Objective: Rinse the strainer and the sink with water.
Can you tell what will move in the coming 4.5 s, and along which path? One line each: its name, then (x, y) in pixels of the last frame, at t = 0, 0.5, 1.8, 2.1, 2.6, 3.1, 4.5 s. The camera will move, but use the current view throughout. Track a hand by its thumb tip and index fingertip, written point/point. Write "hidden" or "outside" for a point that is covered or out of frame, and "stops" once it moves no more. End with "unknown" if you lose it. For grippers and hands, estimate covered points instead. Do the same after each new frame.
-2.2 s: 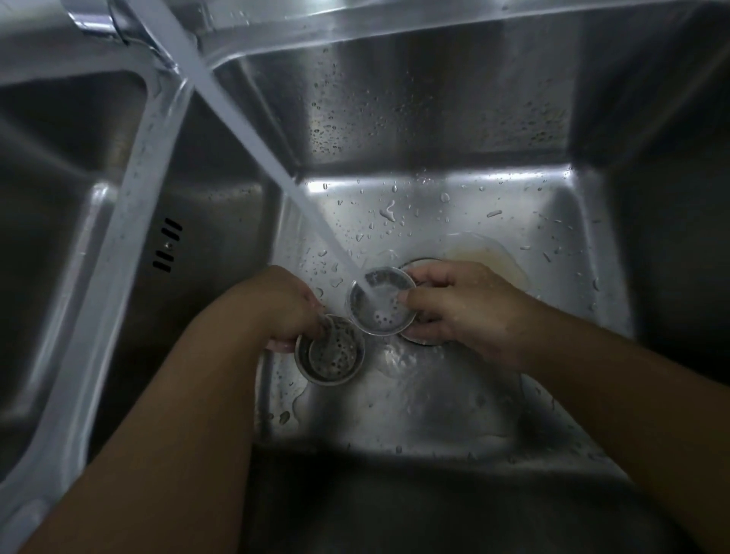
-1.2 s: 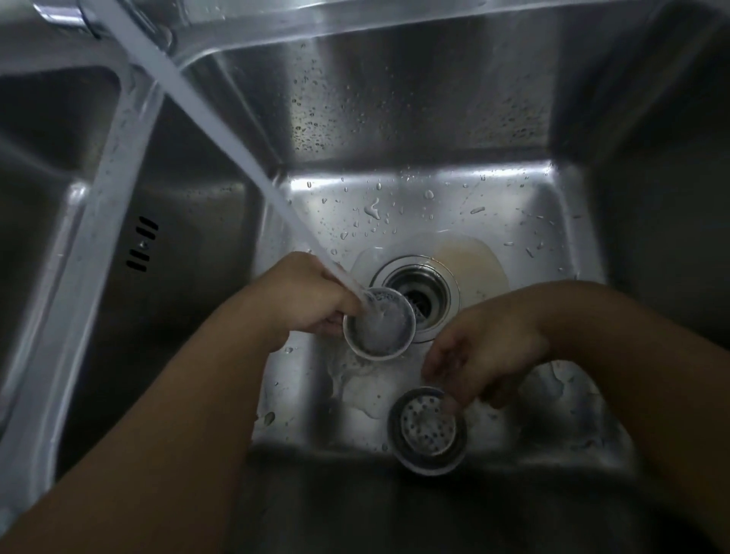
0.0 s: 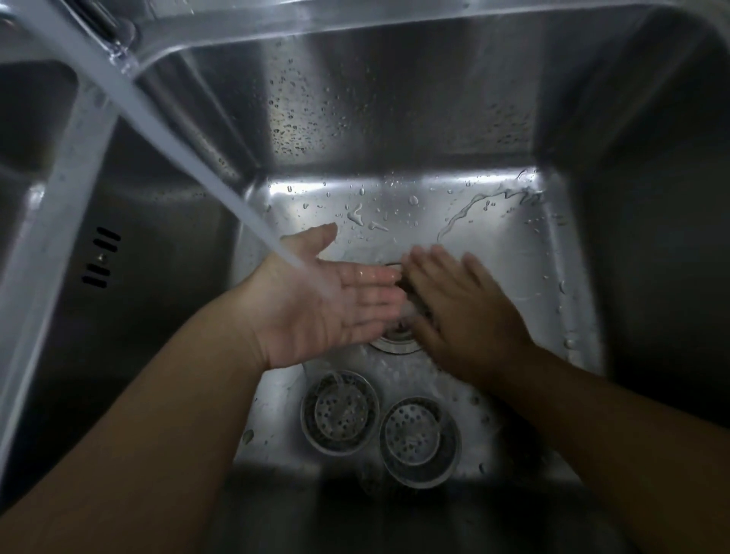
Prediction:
left hand: (337, 228)/(392, 282) (342, 223)/(420, 273) (339, 234)/(386, 278) (333, 227)/(396, 267) (341, 230)/(405, 297) (351, 255)/(374, 295) outside
right hand: (411, 305)/(414, 253) (443, 280)/(449, 232) (448, 267)/(474, 219) (392, 324)/(395, 272) (414, 289)/(429, 231) (395, 318)/(389, 258) unknown

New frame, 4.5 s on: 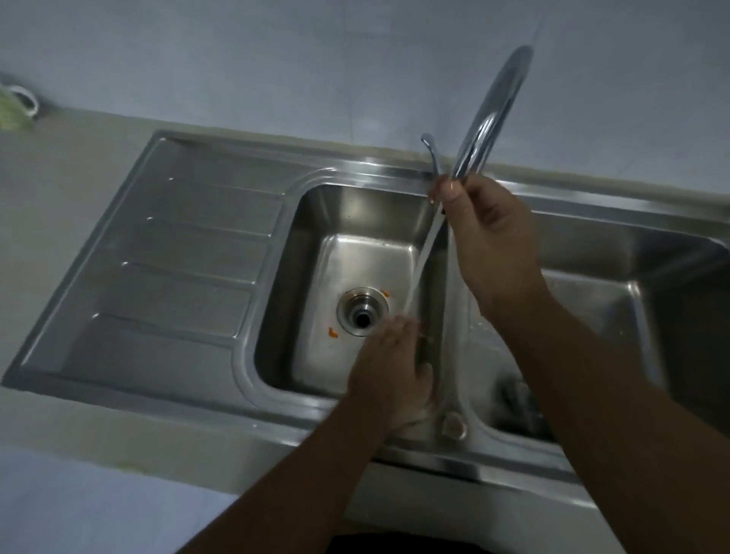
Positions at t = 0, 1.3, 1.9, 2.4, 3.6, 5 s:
curved chrome faucet spout: (493, 112) (471, 181) stops
left hand: (426, 360)/(414, 313) (291, 291)/(276, 241) stops
right hand: (448, 190)/(434, 191) (371, 324)/(383, 306) (324, 332)/(337, 302) (308, 313)/(316, 286) (329, 345)/(335, 314) (321, 302)/(337, 277)

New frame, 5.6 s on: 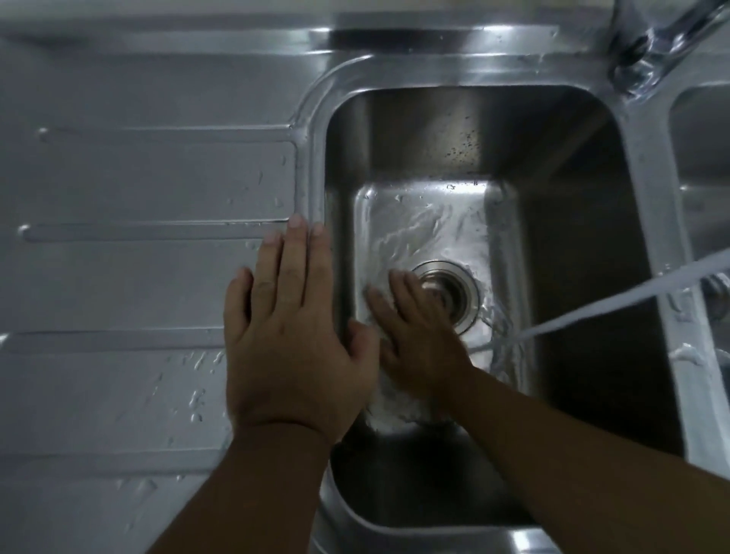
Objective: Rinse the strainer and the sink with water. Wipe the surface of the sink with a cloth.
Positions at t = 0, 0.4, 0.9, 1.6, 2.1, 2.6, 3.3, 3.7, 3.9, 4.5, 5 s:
curved chrome faucet spout: (698, 23) (698, 23) outside outside outside (658, 43) stops
chrome faucet lever: (627, 23) (627, 23) outside outside (639, 12) stops
dark blue cloth: hidden hidden hidden hidden outside outside outside outside outside outside (609, 223)
right hand: (371, 338)/(373, 286) (536, 321)/(533, 282) (640, 50)/outside (675, 80)/outside outside outside outside outside outside outside (620, 232)/(616, 189)

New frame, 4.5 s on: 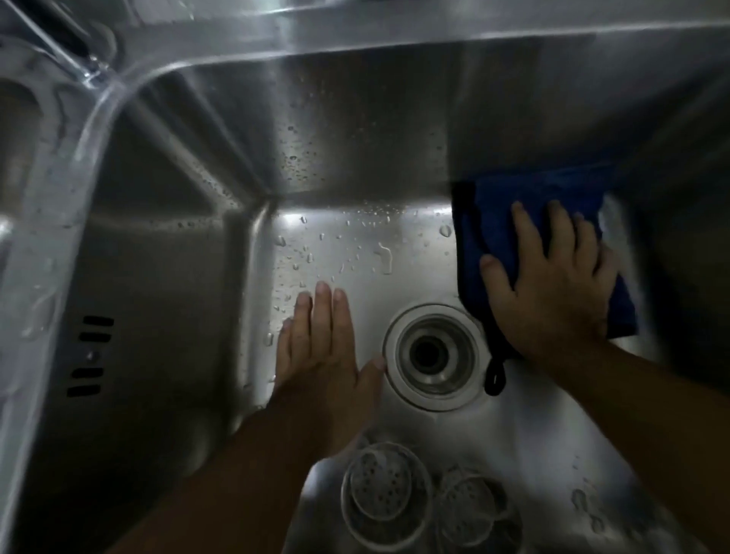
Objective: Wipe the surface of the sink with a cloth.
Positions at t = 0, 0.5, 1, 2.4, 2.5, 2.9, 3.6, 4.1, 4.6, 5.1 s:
perforated metal sink strainer basket: (477, 512) (477, 512) (477, 512) (477, 512) (477, 512) (477, 512) (477, 512) (480, 436) (482, 231) (485, 231)
dark blue cloth: (538, 257) (355, 253) (324, 328) (345, 253) (399, 255) (569, 313) (575, 322) (579, 319) (589, 381) (586, 388)
left hand: (376, 346)/(328, 282) (283, 337)/(251, 220) (157, 319)/(60, 169) (174, 311)/(96, 179) (176, 309)/(91, 180) (388, 366)/(355, 302) (419, 352)/(407, 323) (454, 387)/(454, 398) (447, 228)/(450, 243) (374, 483)/(377, 474)
right hand: (492, 259)/(525, 209) (316, 267)/(318, 212) (262, 378)/(254, 310) (290, 280)/(282, 242) (339, 276)/(330, 241) (517, 344)/(501, 288) (520, 347)/(514, 290) (526, 351)/(519, 284) (539, 414)/(536, 336) (532, 453)/(509, 369)

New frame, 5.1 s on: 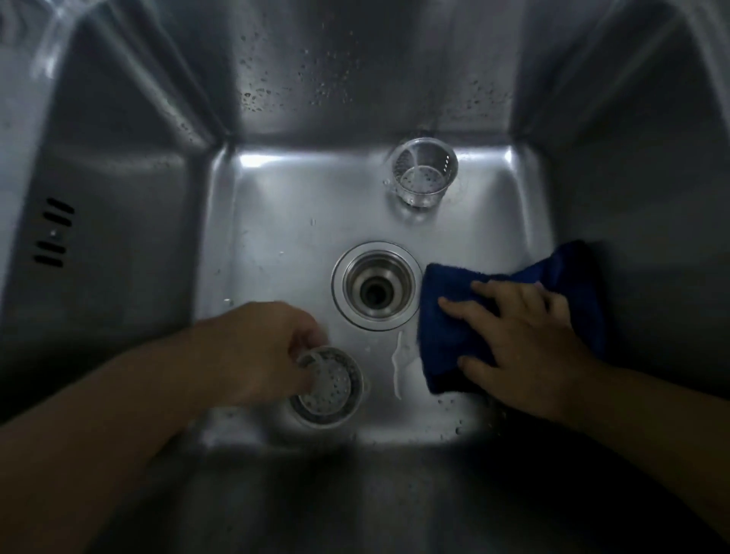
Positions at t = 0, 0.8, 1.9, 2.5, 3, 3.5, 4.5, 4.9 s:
perforated metal sink strainer basket: (326, 386) (300, 309) (350, 188) stops
dark blue cloth: (511, 320) (452, 331) (355, 357) (286, 258) (283, 321) (348, 364) (369, 396) (463, 363)
left hand: (316, 379)/(317, 367) (264, 307)/(263, 311) (92, 296)/(77, 196) (60, 283)/outside (60, 286)/outside (70, 289)/outside (135, 331)/(96, 215) (305, 374)/(278, 298)
right hand: (454, 361)/(440, 295) (408, 371)/(395, 321) (310, 381)/(306, 341) (221, 263)/(234, 215) (218, 344)/(214, 296) (313, 395)/(297, 358) (352, 441)/(317, 403) (422, 416)/(402, 337)

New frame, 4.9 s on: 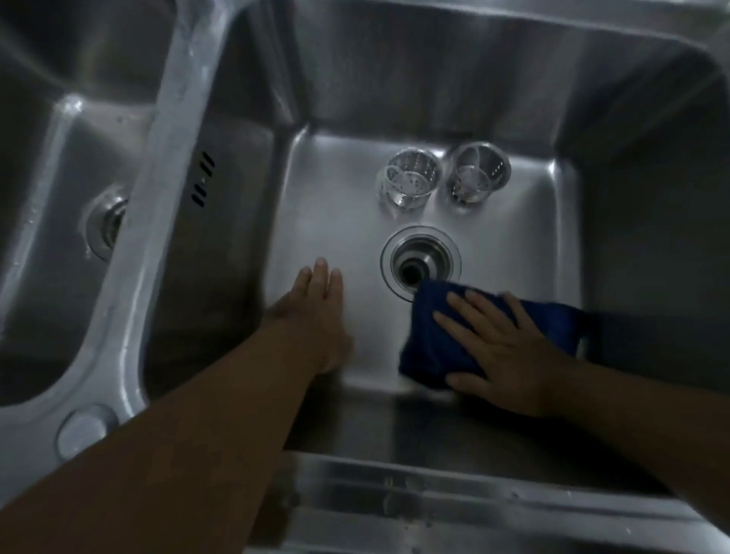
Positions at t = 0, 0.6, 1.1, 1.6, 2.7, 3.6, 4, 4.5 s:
dark blue cloth: (490, 337) (450, 318) (511, 301) (482, 354) (484, 547) outside outside (468, 22)
left hand: (353, 330)/(335, 264) (351, 325)/(336, 264) (358, 354)/(340, 263) (380, 346)/(355, 293) (264, 475)/(237, 354) (599, 266)/(522, 191) (467, 101)/outside (314, 132)/(244, 15)
right hand: (449, 376)/(440, 310) (400, 333)/(409, 275) (486, 323)/(502, 264) (519, 393)/(475, 354) outside/(402, 476) outside outside outside

